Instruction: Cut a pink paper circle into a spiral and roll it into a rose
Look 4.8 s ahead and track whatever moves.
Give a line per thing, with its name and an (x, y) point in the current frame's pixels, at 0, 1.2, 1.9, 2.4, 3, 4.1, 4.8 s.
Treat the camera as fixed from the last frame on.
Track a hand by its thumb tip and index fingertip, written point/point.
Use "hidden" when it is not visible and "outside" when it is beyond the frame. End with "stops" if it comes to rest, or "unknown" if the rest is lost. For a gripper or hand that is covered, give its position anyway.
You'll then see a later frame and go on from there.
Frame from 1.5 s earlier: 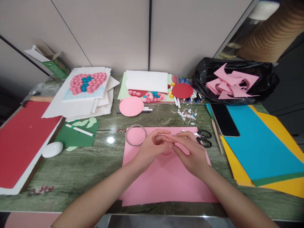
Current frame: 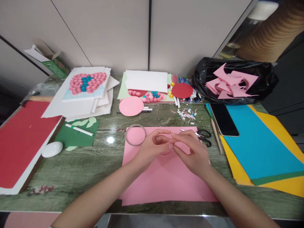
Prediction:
left hand: (174, 145)/(171, 133) (174, 146)/(171, 135) (175, 147)/(172, 135) (179, 151)/(175, 138) (173, 144)/(169, 132) (178, 149)/(174, 137) (172, 147)/(170, 133)
right hand: (174, 144)/(169, 135) (175, 146)/(168, 140) (174, 144)/(169, 136) (174, 146)/(166, 138) (174, 145)/(169, 138) (173, 145)/(165, 138) (172, 145)/(164, 138)

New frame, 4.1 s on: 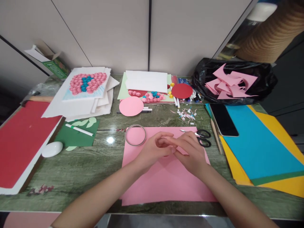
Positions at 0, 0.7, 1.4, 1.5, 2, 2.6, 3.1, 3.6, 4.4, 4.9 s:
left hand: (178, 149)/(174, 137) (172, 147)/(170, 133) (179, 152)/(177, 141) (179, 153)/(177, 141) (174, 146)/(171, 134) (171, 149)/(172, 135) (179, 151)/(176, 139) (175, 146)/(171, 136) (178, 150)/(174, 138) (175, 146)/(171, 134)

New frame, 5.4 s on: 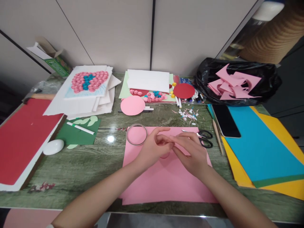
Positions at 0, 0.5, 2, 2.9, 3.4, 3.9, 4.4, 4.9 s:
left hand: (175, 145)/(171, 131) (177, 146)/(173, 133) (178, 147)/(174, 137) (176, 145)/(172, 135) (174, 146)/(173, 135) (179, 149)/(177, 140) (175, 147)/(173, 136) (177, 149)/(176, 137)

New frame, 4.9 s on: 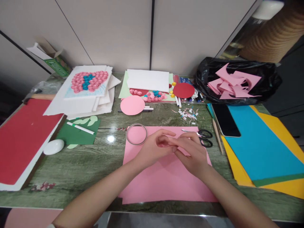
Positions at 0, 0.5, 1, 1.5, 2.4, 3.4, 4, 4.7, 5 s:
left hand: (177, 148)/(176, 137) (179, 152)/(176, 138) (174, 144)/(170, 131) (177, 146)/(173, 132) (176, 145)/(172, 131) (176, 145)/(172, 133) (175, 147)/(175, 133) (178, 147)/(175, 137) (176, 145)/(172, 133)
right hand: (174, 145)/(167, 140) (175, 145)/(167, 140) (175, 144)/(168, 137) (175, 144)/(167, 137) (174, 145)/(167, 138) (175, 145)/(170, 136) (175, 144)/(171, 132) (174, 145)/(168, 136) (176, 145)/(169, 136)

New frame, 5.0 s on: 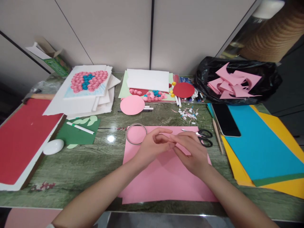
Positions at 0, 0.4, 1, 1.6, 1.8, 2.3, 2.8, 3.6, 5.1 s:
pink paper spiral: (172, 144) (173, 144) (175, 148) (168, 143) (167, 147) (180, 137) (184, 130) (185, 130) (182, 128)
left hand: (175, 145)/(172, 133) (176, 144)/(173, 132) (180, 152)/(177, 143) (172, 144)/(170, 132) (173, 144)/(171, 132) (207, 116)/(194, 94) (197, 90)/(184, 69) (211, 99)/(202, 82) (217, 110)/(205, 87)
right hand: (175, 145)/(169, 136) (174, 142)/(171, 127) (173, 144)/(164, 136) (174, 142)/(164, 135) (173, 142)/(164, 134) (190, 108)/(183, 88) unknown

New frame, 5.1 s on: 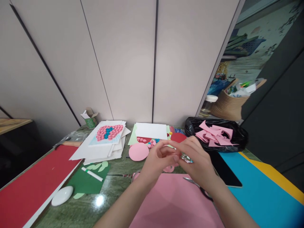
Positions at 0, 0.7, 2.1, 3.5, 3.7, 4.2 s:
pink paper spiral: (170, 165) (169, 162) (170, 167) (169, 168) (168, 162) (174, 158)
left hand: (181, 156)/(177, 146) (176, 155)/(174, 143) (175, 154)/(172, 142) (175, 155)/(171, 141) (176, 155)/(173, 142) (182, 158)/(178, 149)

